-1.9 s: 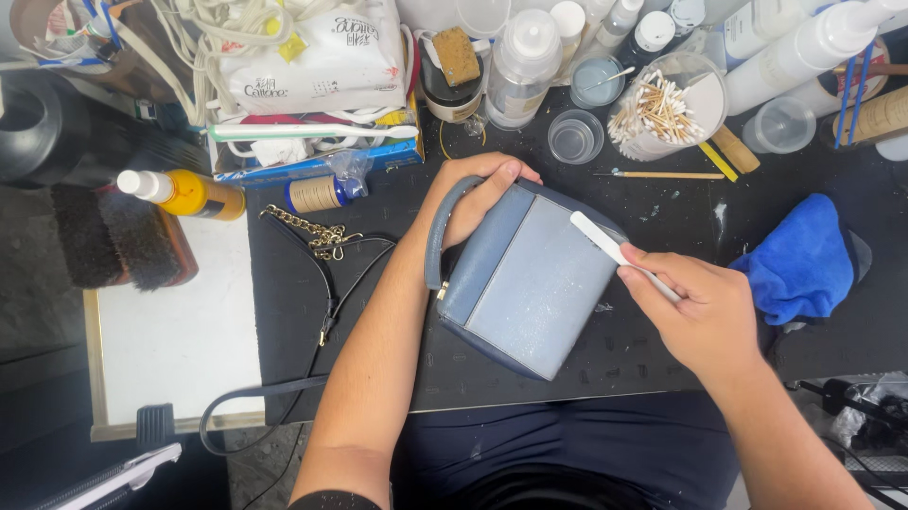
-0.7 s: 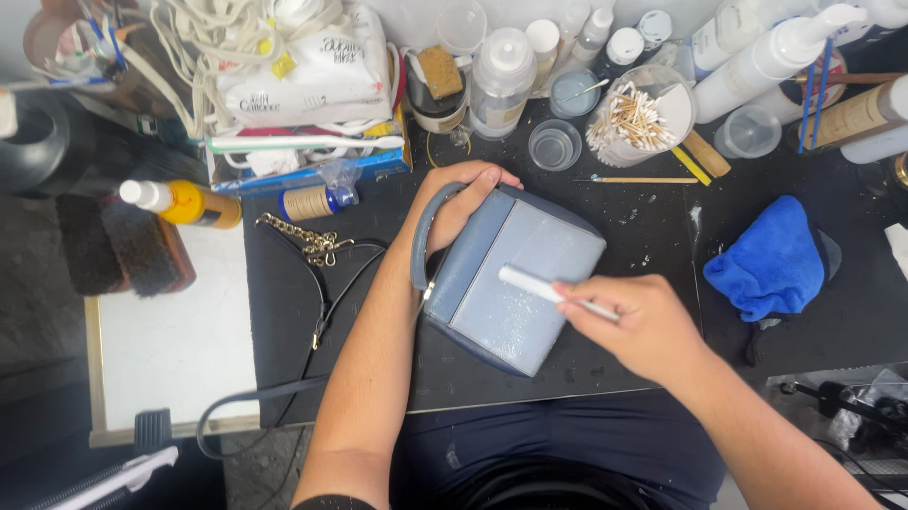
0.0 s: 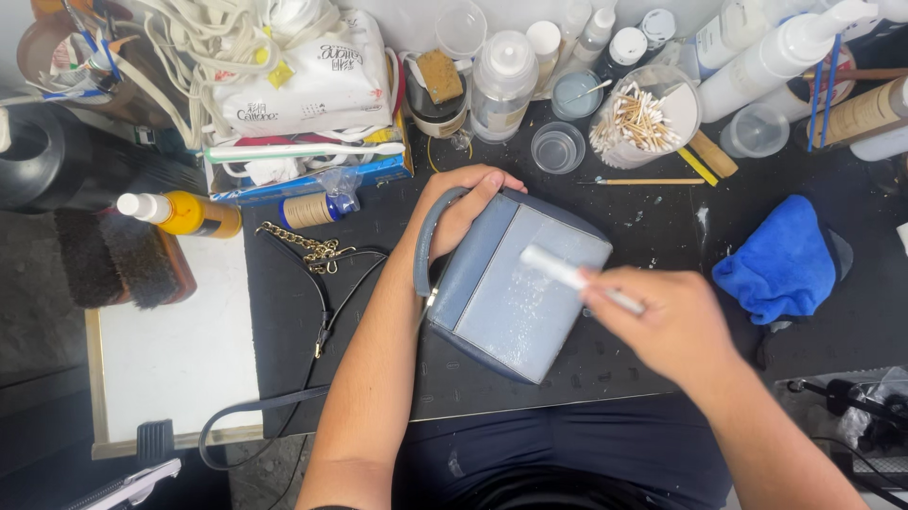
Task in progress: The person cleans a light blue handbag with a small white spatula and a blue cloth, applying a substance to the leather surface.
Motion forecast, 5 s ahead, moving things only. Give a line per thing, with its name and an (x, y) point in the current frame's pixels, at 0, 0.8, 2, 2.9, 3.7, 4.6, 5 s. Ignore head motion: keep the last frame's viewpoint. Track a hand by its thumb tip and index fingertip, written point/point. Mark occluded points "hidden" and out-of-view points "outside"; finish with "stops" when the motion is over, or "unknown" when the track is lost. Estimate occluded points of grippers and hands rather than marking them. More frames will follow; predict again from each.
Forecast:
small white brush: (579, 279) (590, 274) (561, 264) (562, 238) (508, 339) (560, 302) (597, 288)
right hand: (590, 291)/(588, 267) (597, 292)/(596, 269) (566, 279)/(568, 259) (563, 258)/(564, 238) (523, 347)/(519, 325) (561, 318)/(561, 290) (603, 312)/(605, 275)

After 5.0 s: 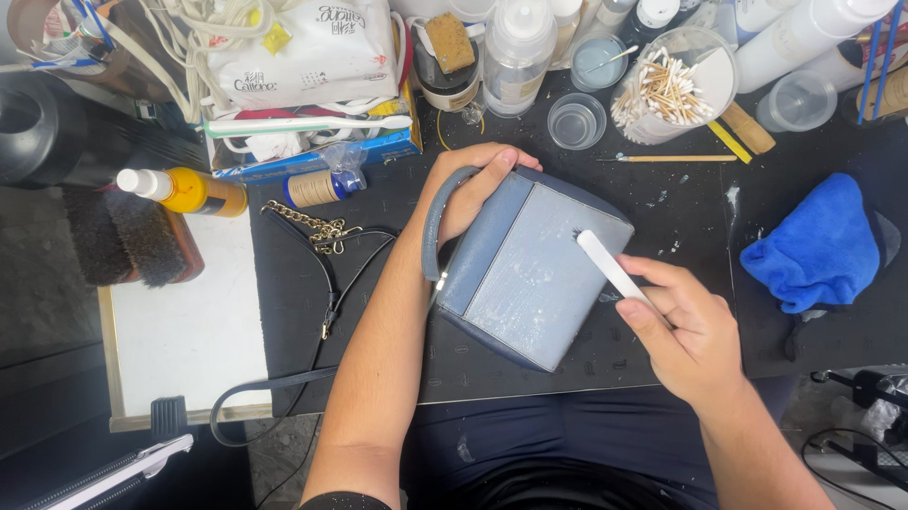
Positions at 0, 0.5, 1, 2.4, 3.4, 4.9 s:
small white brush: (617, 278) (612, 269) (615, 274) (569, 308) (619, 292) (594, 222)
right hand: (622, 304)/(626, 265) (625, 288)/(614, 240) (624, 285)/(620, 252) (587, 320)/(576, 297) (626, 303)/(624, 283) (605, 232)/(603, 217)

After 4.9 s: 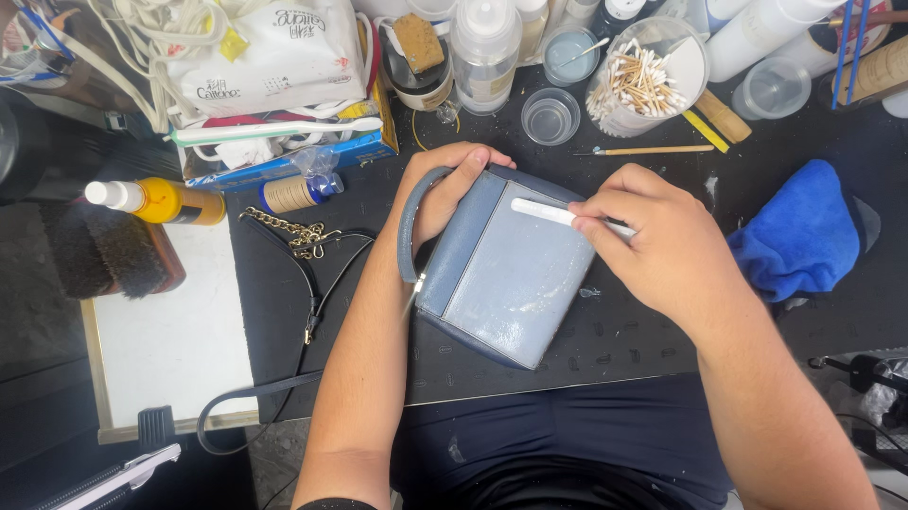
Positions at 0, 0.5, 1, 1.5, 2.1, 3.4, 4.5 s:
small white brush: (570, 218) (594, 228) (627, 244) (618, 228) (596, 234) (603, 259) (579, 276)
right hand: (582, 228)/(579, 213) (615, 239)/(602, 220) (641, 255)/(635, 234) (631, 240)/(623, 219) (610, 248)/(604, 227) (608, 272)/(600, 245) (593, 292)/(584, 265)

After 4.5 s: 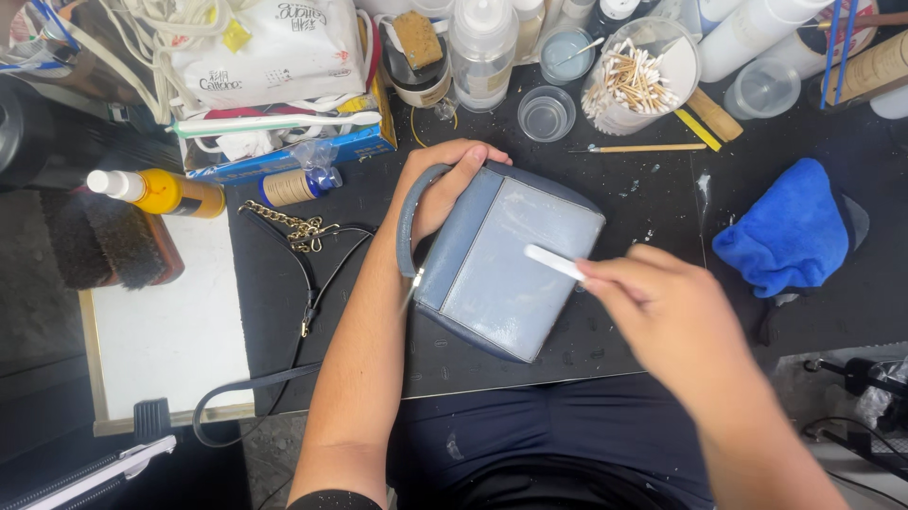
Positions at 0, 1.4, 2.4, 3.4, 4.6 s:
small white brush: (579, 271) (578, 286) (536, 284) (504, 289) (559, 339)
right hand: (592, 286)/(584, 260) (590, 295)/(583, 278) (551, 298)/(540, 276) (516, 303)/(504, 284) (562, 348)/(552, 326)

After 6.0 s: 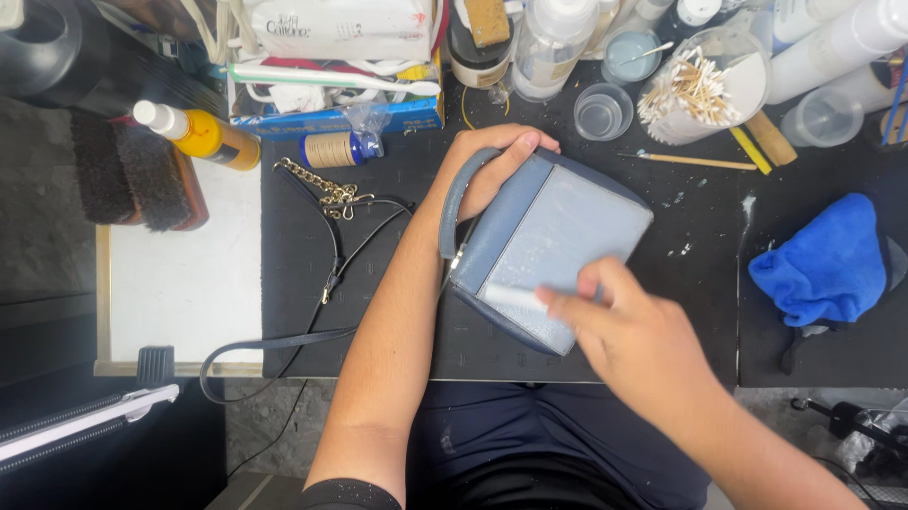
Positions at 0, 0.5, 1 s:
small white brush: (542, 302) (542, 292) (560, 265)
right hand: (573, 317)/(545, 297) (570, 308)/(543, 288) (571, 279)/(561, 259)

